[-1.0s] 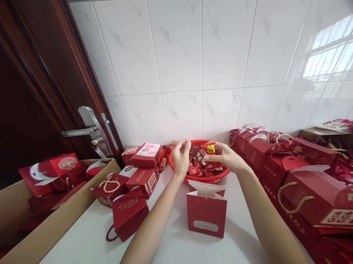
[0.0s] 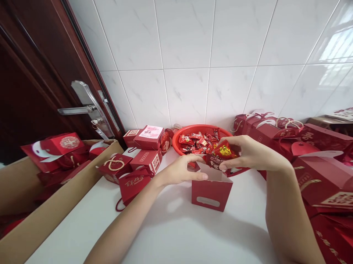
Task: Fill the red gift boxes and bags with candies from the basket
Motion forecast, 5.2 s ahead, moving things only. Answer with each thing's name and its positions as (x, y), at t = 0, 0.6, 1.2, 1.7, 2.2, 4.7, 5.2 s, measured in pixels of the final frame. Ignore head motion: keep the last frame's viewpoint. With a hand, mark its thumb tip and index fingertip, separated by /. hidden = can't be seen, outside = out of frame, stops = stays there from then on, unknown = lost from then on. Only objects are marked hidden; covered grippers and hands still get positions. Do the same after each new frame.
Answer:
red gift bag with window: (211, 190) (211, 190) (211, 193) (212, 188) (207, 179) outside (345, 105)
handful of red and yellow wrapped candies: (221, 154) (226, 142) (213, 170) hidden hidden hidden hidden
left hand: (209, 177)/(212, 163) (208, 178)/(210, 165) (210, 178)/(213, 165) (207, 174)/(212, 165) (201, 162)/(206, 148) (200, 163)/(201, 167) (199, 163)/(201, 167)
right hand: (219, 167)/(223, 161) (216, 146)/(215, 142) (218, 177)/(219, 179) (219, 169)/(213, 163) (220, 159)/(218, 154) outside outside

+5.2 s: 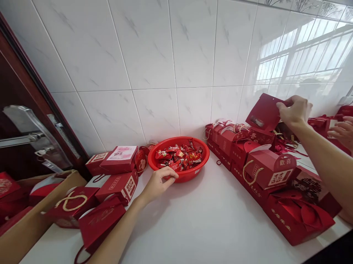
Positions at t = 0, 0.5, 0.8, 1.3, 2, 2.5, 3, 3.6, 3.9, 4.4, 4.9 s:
red gift bag with window: (265, 114) (253, 119) (255, 120) (246, 123) (246, 123) (246, 123) hidden hidden hidden hidden hidden
red gift box with red cord handles: (102, 224) (102, 224) (102, 224) (102, 224) (124, 217) (182, 200) (188, 204) (183, 209) (186, 211) (188, 214) (190, 215)
left hand: (176, 177)/(179, 180) (176, 178)/(178, 181) (176, 178)/(178, 181) (176, 180)/(179, 181) (120, 234)/(126, 190) (173, 208)/(190, 195) (182, 211)/(182, 201) (188, 232)/(178, 247) (183, 227)/(184, 228) (186, 232)/(186, 216) (188, 237)/(186, 210)
right hand: (276, 105)/(283, 105) (246, 109)/(263, 109) (245, 105)/(265, 103) (199, 111)/(202, 101) (168, 186)/(165, 183) (181, 186)/(178, 177) (196, 181)/(180, 180) (190, 181)/(179, 188) (182, 190)/(177, 192) (182, 189)/(188, 197) unknown

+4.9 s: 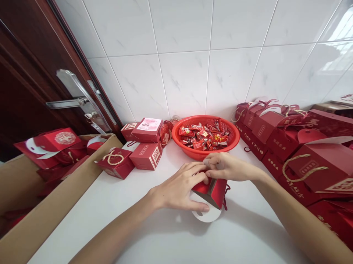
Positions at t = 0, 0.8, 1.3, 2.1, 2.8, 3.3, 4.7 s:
red gift box with red cord handles: (212, 192) (202, 181) (196, 184) (202, 188) (206, 176) stops
left hand: (210, 212)/(208, 187) (203, 201)/(198, 171) (195, 185)/(191, 166) (193, 193)/(197, 158) (197, 173)/(194, 160) (199, 150)/(199, 151) (194, 120)/(194, 129)

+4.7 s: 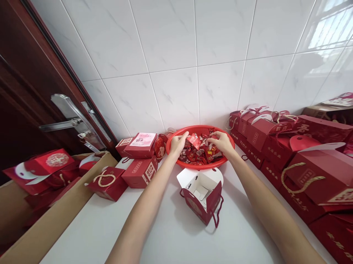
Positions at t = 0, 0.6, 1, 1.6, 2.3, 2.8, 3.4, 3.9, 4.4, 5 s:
handful of red and yellow wrapped candies: hidden hidden hidden hidden (211, 138) (218, 134) (220, 134) (217, 134) stops
left hand: (188, 132)/(189, 141) (191, 140)/(192, 137) (188, 143)/(193, 143) (192, 160)/(191, 160) (193, 163)/(195, 161) (193, 149)/(198, 147) (200, 149)/(203, 148) (200, 134)/(200, 132) (202, 138)/(205, 137) (195, 144)/(199, 140)
right hand: (208, 140)/(209, 137) (208, 135)/(211, 138) (209, 133)/(213, 135) (210, 143)/(207, 138) (205, 138)/(209, 139) (212, 129)/(215, 131) (215, 128)/(217, 129) (211, 135)/(215, 132) stops

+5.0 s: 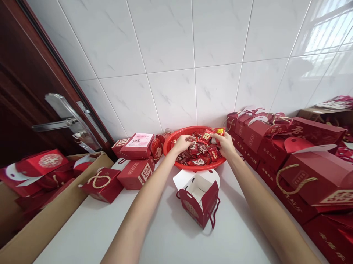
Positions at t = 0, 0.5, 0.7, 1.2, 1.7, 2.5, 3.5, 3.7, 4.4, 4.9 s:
red gift box with red cord handles: (199, 198) (199, 198) (199, 198) (199, 198) (199, 198) (199, 198) (201, 201) (201, 202) (203, 210) (201, 210)
handful of red and yellow wrapped candies: (214, 135) (213, 136) (213, 136) (212, 136) (208, 137) (209, 154) (198, 200) (198, 200) hidden hidden
left hand: (192, 145)/(196, 141) (188, 146)/(189, 148) (193, 148)/(193, 147) (193, 151)/(193, 143) (193, 142)/(189, 136) (190, 167)/(191, 160) (184, 213)/(184, 185) (186, 220)/(182, 192) (198, 231)/(194, 226) (197, 208)/(195, 191)
right hand: (209, 135)/(214, 134) (209, 136)/(216, 136) (208, 137)/(215, 136) (206, 138)/(213, 136) (202, 141)/(204, 136) (203, 162)/(199, 152) (201, 175)/(207, 171) (214, 186)/(216, 174) (209, 190)/(201, 176) (209, 202)/(206, 199)

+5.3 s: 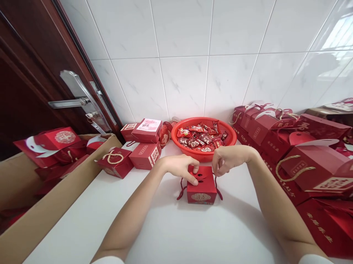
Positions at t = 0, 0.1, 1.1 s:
red gift box with red cord handles: (201, 186) (196, 182) (203, 174)
left hand: (198, 186)/(193, 176) (194, 181)/(188, 172) (207, 158)/(211, 133)
right hand: (219, 176)/(219, 179) (213, 179)/(212, 180) (201, 151)/(205, 155)

